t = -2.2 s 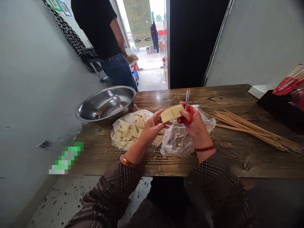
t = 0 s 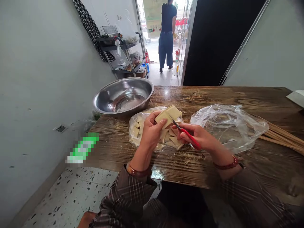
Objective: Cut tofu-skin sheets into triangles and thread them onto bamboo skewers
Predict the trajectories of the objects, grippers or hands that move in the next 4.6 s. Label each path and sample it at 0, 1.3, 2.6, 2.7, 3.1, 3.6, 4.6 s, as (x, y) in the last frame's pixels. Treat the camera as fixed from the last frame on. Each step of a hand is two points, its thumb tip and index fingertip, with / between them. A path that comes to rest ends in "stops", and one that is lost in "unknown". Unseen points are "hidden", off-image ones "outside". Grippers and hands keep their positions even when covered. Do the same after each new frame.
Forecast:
left hand: (169, 119)/(165, 115) (173, 121)/(169, 120) (166, 117)/(163, 115) (166, 116)/(163, 115) (168, 117)/(165, 116) (168, 117)/(165, 115) (167, 116)/(166, 120)
right hand: (179, 135)/(171, 130) (177, 133)/(174, 137) (177, 137)/(171, 130) (177, 137)/(171, 131) (177, 136)/(170, 131) (177, 136)/(170, 132) (176, 138)/(173, 131)

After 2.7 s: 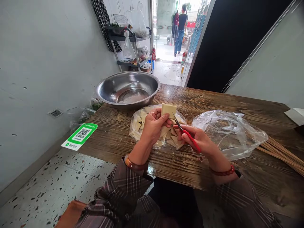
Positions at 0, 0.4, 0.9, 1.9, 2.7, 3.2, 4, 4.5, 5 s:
red-handled scissors: (187, 134) (186, 133) (186, 133) (187, 134) (188, 134) (186, 134) (185, 135) (188, 143) (200, 123)
folded tofu-skin sheet: (169, 112) (170, 113) (170, 113) (170, 114) (174, 116) (176, 119) (173, 125) (161, 111) hidden
left hand: (172, 114)/(168, 112) (173, 114)/(169, 113) (174, 114)/(169, 112) (172, 114)/(170, 117) (176, 116)/(173, 120) (177, 118)/(173, 123) (175, 118)/(171, 123) (161, 112)/(160, 105) (171, 125)/(175, 118)
right hand: (180, 136)/(173, 129) (180, 135)/(172, 129) (180, 134)/(172, 130) (178, 137)/(175, 129) (179, 135)/(175, 130) (177, 135)/(180, 137) (176, 136)/(180, 140) (180, 145)/(174, 139) (196, 119)/(188, 118)

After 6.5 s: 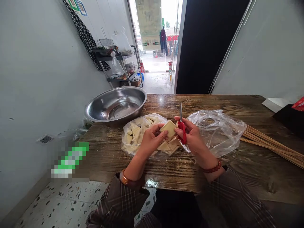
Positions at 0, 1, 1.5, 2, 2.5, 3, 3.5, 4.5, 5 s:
red-handled scissors: (182, 125) (174, 139) (174, 138) (173, 140) (174, 138) (173, 139) (174, 140) (175, 140) (180, 138)
square tofu-skin piece: (169, 130) (156, 122) (157, 123) (156, 123) (159, 125) (159, 126) (163, 129) (162, 133) (150, 124)
left hand: (170, 131)/(168, 128) (157, 123)/(155, 123) (159, 123)/(156, 124) (158, 124)/(156, 125) (161, 126)/(159, 126) (158, 123)/(156, 126) (163, 126)/(161, 129) (163, 128)/(160, 130) (151, 123)/(149, 119)
right hand: (174, 129)/(175, 119) (168, 143)/(163, 137) (168, 143)/(163, 137) (165, 144)/(163, 140) (166, 142)/(163, 137) (165, 144)/(164, 139) (165, 143)/(167, 144) (166, 144)/(171, 146) (170, 139)/(171, 135)

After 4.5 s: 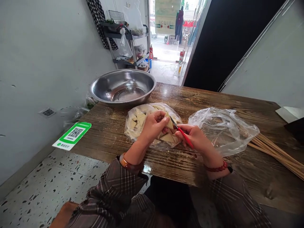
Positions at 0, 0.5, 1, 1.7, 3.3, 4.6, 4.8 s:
red-handled scissors: (182, 132) (187, 131) (183, 128) (198, 140) hidden outside outside
empty clear plastic bag: (223, 130) (223, 130) (223, 130) (223, 130) (223, 130) (218, 125) (239, 138)
square tofu-skin piece: (169, 123) (157, 111) hidden hidden hidden hidden hidden
left hand: (171, 117)/(167, 120) (158, 111)/(156, 106) (168, 117)/(168, 110) (172, 121)/(171, 112) (174, 120)/(170, 111) (172, 120)/(169, 108) (163, 117)/(159, 104)
right hand: (172, 135)/(176, 137) (177, 130)/(177, 126) (176, 124)/(178, 118) (192, 143)/(193, 128) outside (203, 137)/(205, 126) (227, 145)/(220, 142)

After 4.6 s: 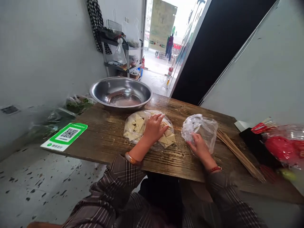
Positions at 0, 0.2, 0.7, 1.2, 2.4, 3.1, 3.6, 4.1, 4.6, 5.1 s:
empty clear plastic bag: (199, 132) (214, 142) (234, 148) stops
plastic bag of tofu-skin triangles: (149, 129) (149, 129) (149, 129) (156, 130) (188, 130) (186, 132) (181, 131) (181, 132) (181, 131) (182, 129)
left hand: (167, 126)/(165, 116) (162, 123)/(160, 113) (134, 133)/(129, 119) (142, 135)/(142, 122) (176, 125)/(175, 127) (170, 159)/(167, 157) (173, 128)/(173, 114) (163, 121)/(165, 120) (162, 111)/(161, 111) (181, 142)/(183, 137)
right hand: (189, 141)/(191, 133) (206, 148)/(201, 146) (180, 129)/(180, 122) (173, 118)/(172, 122) (208, 146)/(205, 140) (205, 151)/(203, 145) (195, 128)/(190, 119) (199, 121)/(195, 123) (204, 121)/(199, 122) (200, 136)/(197, 131)

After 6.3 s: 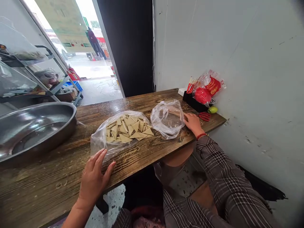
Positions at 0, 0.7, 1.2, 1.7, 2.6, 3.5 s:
empty clear plastic bag: (168, 118) (168, 118) (133, 139) hidden outside (24, 188)
left hand: (114, 163)/(107, 150) (111, 163)/(104, 151) (113, 168)/(105, 156) (66, 188)/(48, 180) (82, 199)/(82, 181) (73, 182)/(72, 165)

